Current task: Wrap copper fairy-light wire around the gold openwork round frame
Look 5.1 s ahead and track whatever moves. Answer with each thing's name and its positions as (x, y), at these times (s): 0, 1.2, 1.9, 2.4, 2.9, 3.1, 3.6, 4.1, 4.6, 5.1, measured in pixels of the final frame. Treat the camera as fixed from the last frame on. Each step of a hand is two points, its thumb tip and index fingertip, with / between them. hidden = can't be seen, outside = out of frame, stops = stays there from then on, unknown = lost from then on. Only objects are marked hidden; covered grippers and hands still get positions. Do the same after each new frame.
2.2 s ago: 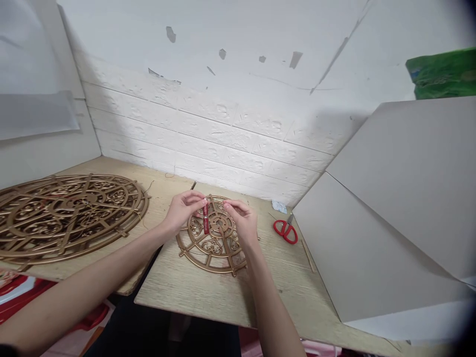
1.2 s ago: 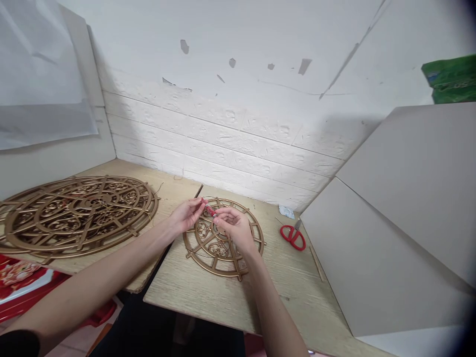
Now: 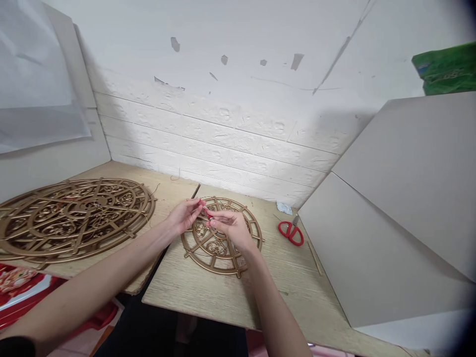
red battery stick: (207, 212) (207, 211) (206, 203) (203, 201) (204, 202) (204, 203) (189, 207) (194, 196) hidden hidden
copper fairy-light wire: (210, 221) (212, 219) (226, 206) (223, 204) (226, 206) (218, 207) (239, 207) (250, 211) (251, 209) (230, 222)
left hand: (200, 201)/(199, 199) (201, 200)/(199, 200) (196, 197)/(194, 196) (194, 196)/(193, 194) (196, 197)/(195, 196) (196, 196)/(195, 196) (195, 193)/(192, 193) (196, 193)/(194, 190) (207, 210)/(212, 207) (208, 212)/(211, 208)
right hand: (210, 223)/(207, 212) (212, 217)/(207, 210) (237, 202)/(236, 200) (235, 203)/(238, 200) (234, 204)/(234, 202) (224, 209)/(222, 206) (248, 200)/(250, 199) (256, 200)/(258, 201) (261, 203)/(270, 201) (233, 226)/(233, 226)

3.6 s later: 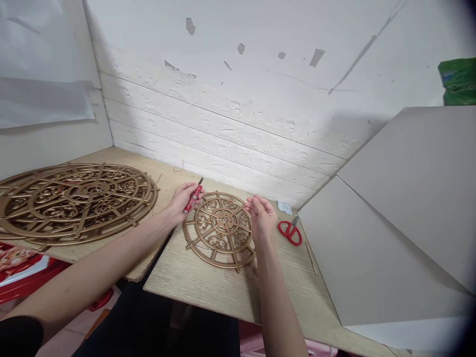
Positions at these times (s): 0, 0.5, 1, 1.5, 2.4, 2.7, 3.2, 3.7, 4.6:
red battery stick: (193, 199) (199, 189) hidden hidden (204, 227) (206, 227) (207, 227) (205, 221) (212, 215)
copper fairy-light wire: (244, 203) (254, 208) (255, 206) (233, 218) (224, 213) (223, 213) (223, 214) (224, 220) (215, 211)
left hand: (200, 186)/(197, 186) (202, 186)/(200, 183) (211, 204)/(217, 201) (212, 206)/(216, 202) (224, 218)/(226, 210) (225, 217)/(228, 207) (224, 218)/(225, 212) (222, 209)/(219, 204) (213, 200)/(209, 199)
right hand: (253, 197)/(255, 197) (261, 197)/(263, 199) (266, 201)/(274, 200) (236, 222)/(236, 222) (226, 214)/(225, 210) (226, 213)/(223, 211) (225, 214)/(222, 212) (227, 224)/(231, 231) (216, 213)/(215, 211)

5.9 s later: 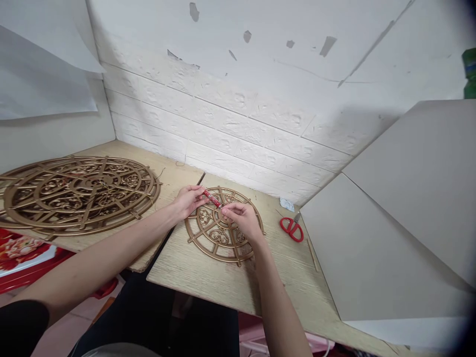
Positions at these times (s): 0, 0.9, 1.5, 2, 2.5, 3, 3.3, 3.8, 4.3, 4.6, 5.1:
red battery stick: (213, 199) (212, 221) (213, 220) (212, 221) (213, 222) (214, 222) (214, 221) (212, 206) (210, 219) (208, 218) (210, 226)
left hand: (205, 190)/(203, 188) (225, 205)/(223, 196) (226, 206)/(226, 203) (226, 206)/(226, 200) (225, 207)/(225, 201) (227, 207)/(225, 202) (226, 206)/(223, 202) (213, 191)/(209, 190) (223, 203)/(221, 198) (224, 204)/(223, 203) (227, 211)/(224, 210)
right hand: (221, 210)/(221, 211) (224, 207)/(224, 208) (224, 207)/(225, 206) (225, 205)/(225, 205) (225, 206)/(224, 206) (226, 205)/(224, 206) (227, 205)/(226, 206) (219, 212)/(217, 212) (228, 205)/(227, 207) (229, 204)/(227, 207) (224, 206)/(226, 205)

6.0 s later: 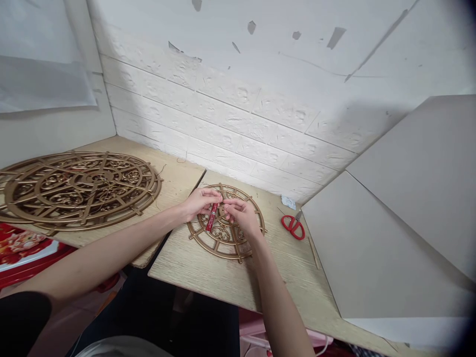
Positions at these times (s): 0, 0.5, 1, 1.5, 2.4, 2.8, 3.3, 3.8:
left hand: (226, 199)/(222, 199) (226, 200)/(224, 195) (228, 202)/(228, 193) (228, 203)/(228, 198) (228, 203)/(227, 199) (226, 199)/(220, 197) (223, 193)/(216, 193) (220, 192)/(214, 192)
right hand: (224, 206)/(223, 203) (225, 203)/(224, 206) (227, 200)/(226, 201) (228, 199)/(226, 201) (227, 200)/(226, 202) (228, 202)/(228, 197) (233, 207)/(236, 216) (231, 210)/(232, 213)

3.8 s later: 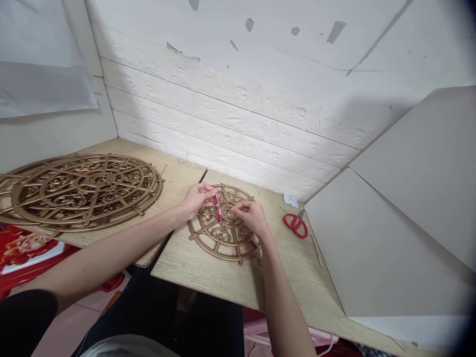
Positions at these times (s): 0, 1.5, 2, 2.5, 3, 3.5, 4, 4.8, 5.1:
red battery stick: (218, 207) (220, 202) (221, 203) (221, 203) (221, 202) (219, 206) (200, 190) (208, 202) (207, 200)
copper fairy-light wire: (228, 208) (229, 212) (229, 212) (229, 212) (230, 210) (234, 204) (239, 201) (228, 201) (248, 187)
left hand: (220, 191)/(215, 191) (212, 190)/(208, 191) (213, 191)/(208, 193) (213, 191)/(208, 193) (212, 191)/(209, 191) (217, 189)/(214, 184) (210, 175)/(209, 173) (223, 188)/(222, 187) (220, 185)/(220, 182)
right hand: (232, 209)/(233, 212) (228, 212)/(229, 215) (228, 214)/(229, 213) (229, 213)/(229, 213) (231, 213)/(230, 209) (237, 208)/(236, 202) (239, 201)/(237, 198) (227, 202)/(227, 203) (246, 194)/(246, 193)

